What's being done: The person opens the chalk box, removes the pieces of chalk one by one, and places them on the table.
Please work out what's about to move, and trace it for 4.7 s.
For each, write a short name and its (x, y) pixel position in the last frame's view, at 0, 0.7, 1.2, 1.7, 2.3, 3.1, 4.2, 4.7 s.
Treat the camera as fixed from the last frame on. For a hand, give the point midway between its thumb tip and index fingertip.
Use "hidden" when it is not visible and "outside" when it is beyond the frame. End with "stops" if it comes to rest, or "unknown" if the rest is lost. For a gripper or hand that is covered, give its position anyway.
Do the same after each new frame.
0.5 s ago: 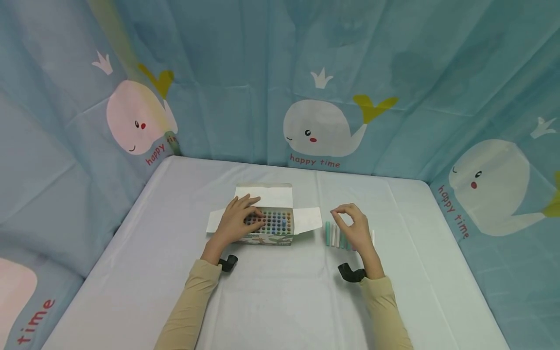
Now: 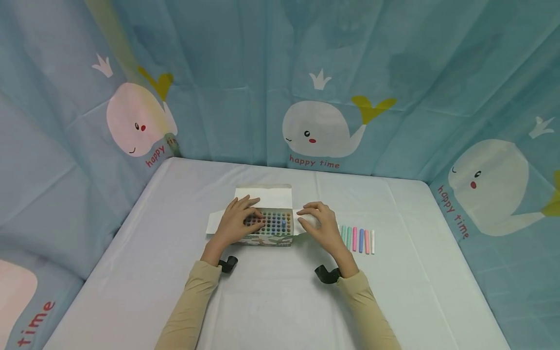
blue chalk stick: hidden hidden hidden (289, 222) (301, 215) (335, 213) (376, 231) (380, 243)
right hand: (293, 219) (279, 224) (278, 224) (282, 217) (299, 210) (337, 206) (379, 222) (380, 233)

